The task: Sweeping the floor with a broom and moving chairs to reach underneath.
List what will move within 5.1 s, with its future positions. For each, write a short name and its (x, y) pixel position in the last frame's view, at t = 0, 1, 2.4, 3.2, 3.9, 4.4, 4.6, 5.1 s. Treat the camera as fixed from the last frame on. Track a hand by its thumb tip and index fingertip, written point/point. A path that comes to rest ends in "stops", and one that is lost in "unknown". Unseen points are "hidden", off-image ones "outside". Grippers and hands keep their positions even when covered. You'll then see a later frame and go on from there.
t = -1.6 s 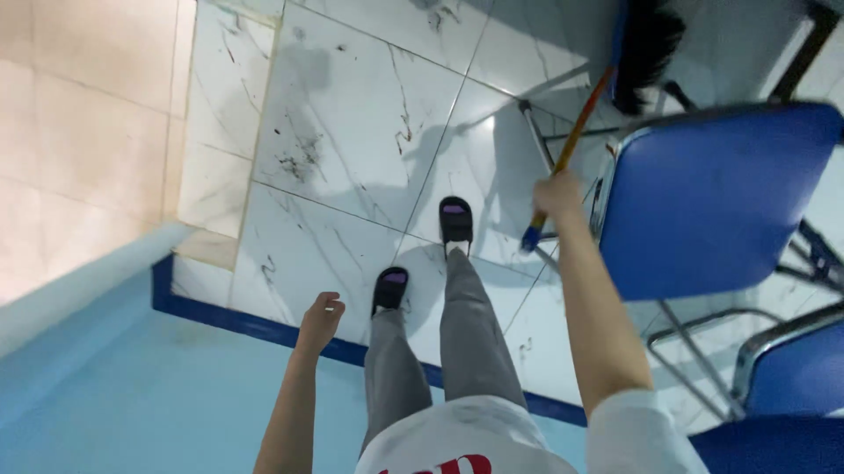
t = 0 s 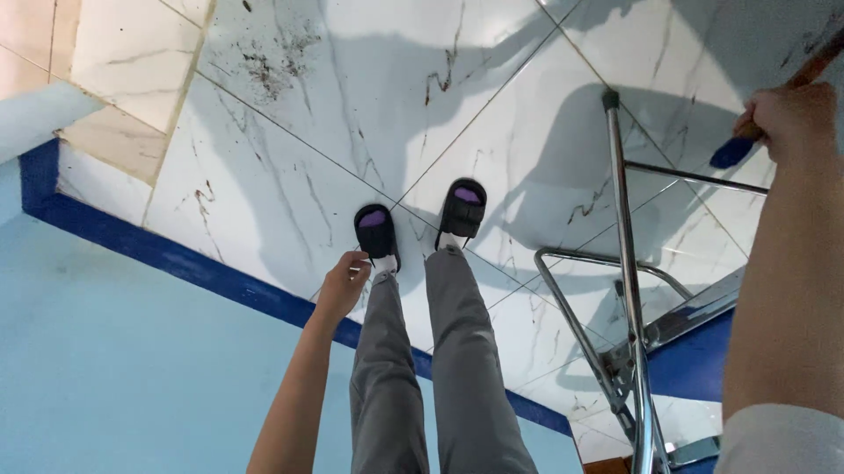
broom with yellow-red handle and black bristles: (815, 66) outside (458, 46) outside (228, 175) (651, 197) (554, 192) (159, 327)
left hand: (367, 268)/(364, 257) (345, 296)/(341, 284) (334, 313)/(329, 300) (299, 325)/(297, 312) (319, 320)/(312, 305) (275, 344)/(274, 327) (271, 364)/(269, 347) (249, 377)/(248, 357)
right hand: (754, 102)/(753, 100) outside (503, 224)/(509, 159) (521, 155)/(525, 122) (343, 315)/(330, 224) (642, 332)/(649, 341) (489, 266)/(498, 265) outside/(300, 425)

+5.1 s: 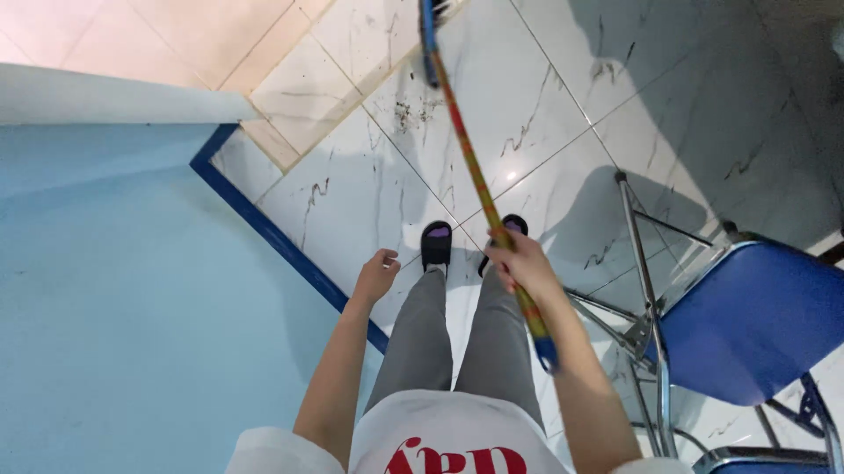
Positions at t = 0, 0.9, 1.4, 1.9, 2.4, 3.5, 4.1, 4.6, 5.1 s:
broom with yellow-red handle and black bristles: (464, 142) (515, 294) outside outside outside (699, 464) (789, 376) (836, 326) outside
blue folding chair: (745, 323) (745, 323) (745, 323) (708, 340) (694, 315) (704, 230) (758, 174) (766, 142) (794, 114)
left hand: (398, 262)/(394, 254) (426, 292)/(422, 279) (567, 402)/(569, 388) outside (646, 402)/(637, 405) (603, 247)/(583, 249) (779, 221)/(722, 169) outside/(766, 51) outside
right hand: (489, 252)/(487, 234) (537, 378)/(541, 340) outside outside outside outside/(785, 465) outside outside outside

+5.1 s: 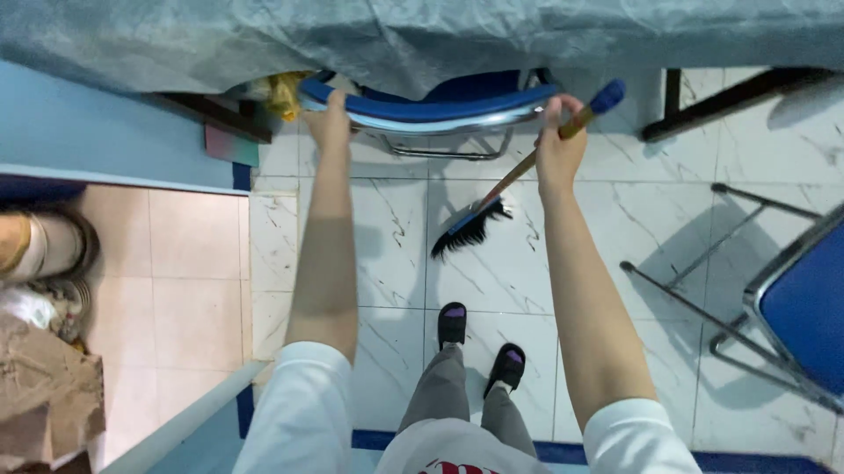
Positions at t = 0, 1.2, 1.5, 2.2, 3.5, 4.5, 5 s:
broom with yellow-red handle and black bristles: (521, 169) outside outside (824, 443) (814, 396) (784, 263) (765, 211)
blue folding chair: (435, 105) (401, 90) stops
blue folding chair: (807, 316) (797, 311) (736, 299) (659, 265) (638, 200) (637, 133) (621, 121)
left hand: (335, 88)/(311, 92) (743, 308)/(711, 298) (756, 292)/(727, 280) (598, 248)/(585, 246) (597, 298)/(598, 308) (689, 210)/(640, 205) (671, 124)/(654, 125)
right hand: (555, 102)/(553, 107) outside unknown

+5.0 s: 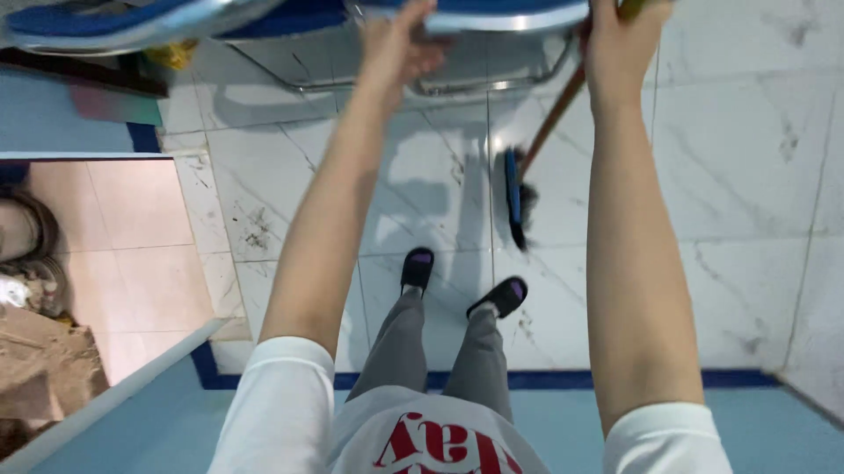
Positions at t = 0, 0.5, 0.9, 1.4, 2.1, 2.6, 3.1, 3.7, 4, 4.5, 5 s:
broom with yellow-red handle and black bristles: (561, 105) (616, 234) (735, 350) (696, 383) (734, 163) (620, 227) (756, 270) (835, 39) (762, 45) (624, 242) (750, 274)
blue folding chair: (488, 20) (459, 11) stops
left hand: (421, 3)/(426, 10) (394, 34)/(421, 39) (466, 270)/(464, 274) (499, 285)/(491, 274) (473, 286)/(466, 279) (480, 292)/(472, 284) (508, 264)/(499, 256) (506, 211)/(497, 206) (503, 221)/(494, 216) (532, 280)/(526, 272) (490, 338)/(483, 327)
right hand: outside/(600, 4) (656, 257)/(650, 260) (770, 422)/(767, 427) (669, 406)/(659, 404) (689, 195)/(697, 201) (631, 309)/(638, 289) (714, 376)/(734, 369) (790, 101)/(791, 110) (748, 119)/(758, 111) (668, 342)/(669, 311) (761, 394)/(776, 397)

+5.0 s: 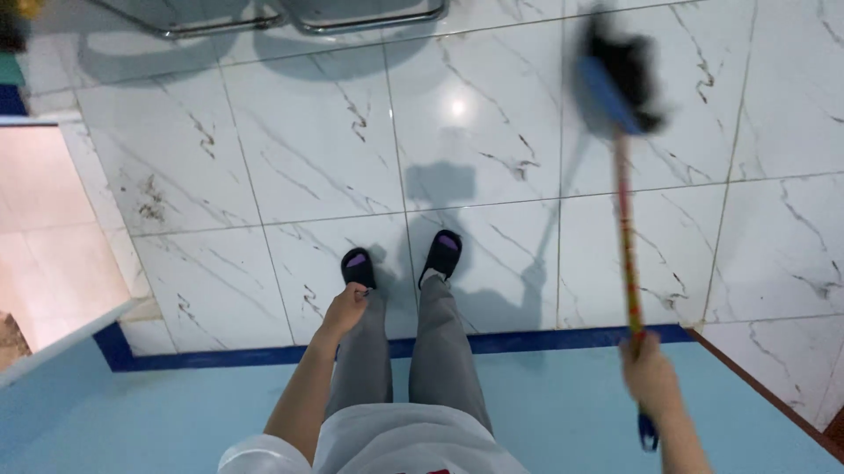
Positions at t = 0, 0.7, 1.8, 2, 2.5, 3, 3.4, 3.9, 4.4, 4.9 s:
broom with yellow-red handle and black bristles: (625, 217) (343, 194) (553, 277) (507, 254) (262, 278) (461, 275) (539, 371) (459, 301) (231, 239) (408, 221)
left hand: (364, 299)/(362, 288) (309, 323)/(310, 310) (279, 320)/(281, 310) (288, 318)/(292, 309) (290, 314)/(295, 307) (257, 316)/(258, 304) (250, 328)/(252, 315) (285, 331)/(288, 320) (278, 329)/(281, 319) (268, 351)/(272, 340)
right hand: (625, 343)/(643, 345) (348, 284)/(366, 254) (530, 360)/(534, 371) (487, 313)/(493, 323) (291, 354)/(303, 355) (456, 423)/(477, 427) (508, 403)/(504, 422) (455, 402)/(463, 395) (307, 329)/(319, 304) (423, 263)/(433, 280)

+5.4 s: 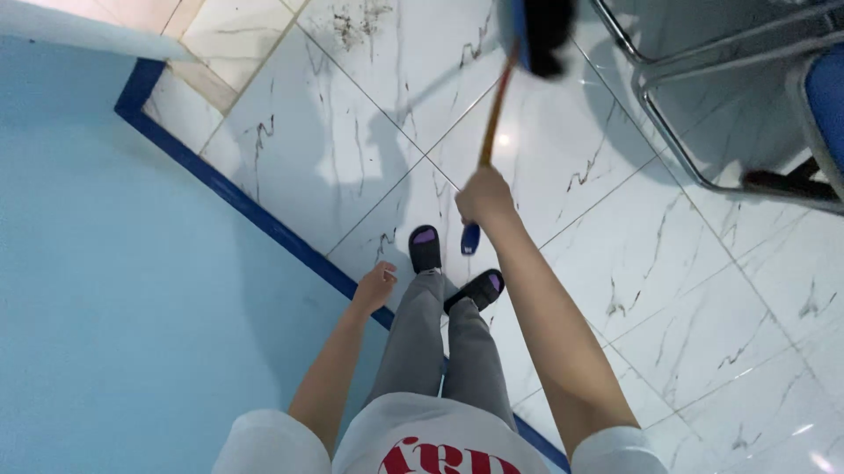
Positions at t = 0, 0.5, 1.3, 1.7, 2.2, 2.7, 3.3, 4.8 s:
broom with yellow-red handle and black bristles: (498, 105) (525, 151) (436, 131) (456, 135) (559, 402) (523, 402) (420, 344) (429, 237)
left hand: (391, 280)/(392, 270) (383, 285)/(387, 278) (371, 301)/(369, 289) (440, 292)/(434, 290) (494, 389)/(486, 390) (583, 425)/(577, 425) (548, 411)/(541, 405) (495, 314)/(488, 312)
right hand: (465, 204)/(475, 202) (547, 278)/(559, 249) (492, 223)/(488, 205) (621, 161)/(624, 197) (623, 362)/(638, 351) (547, 357)/(553, 355) (503, 340)/(501, 328) (549, 156)/(578, 169)

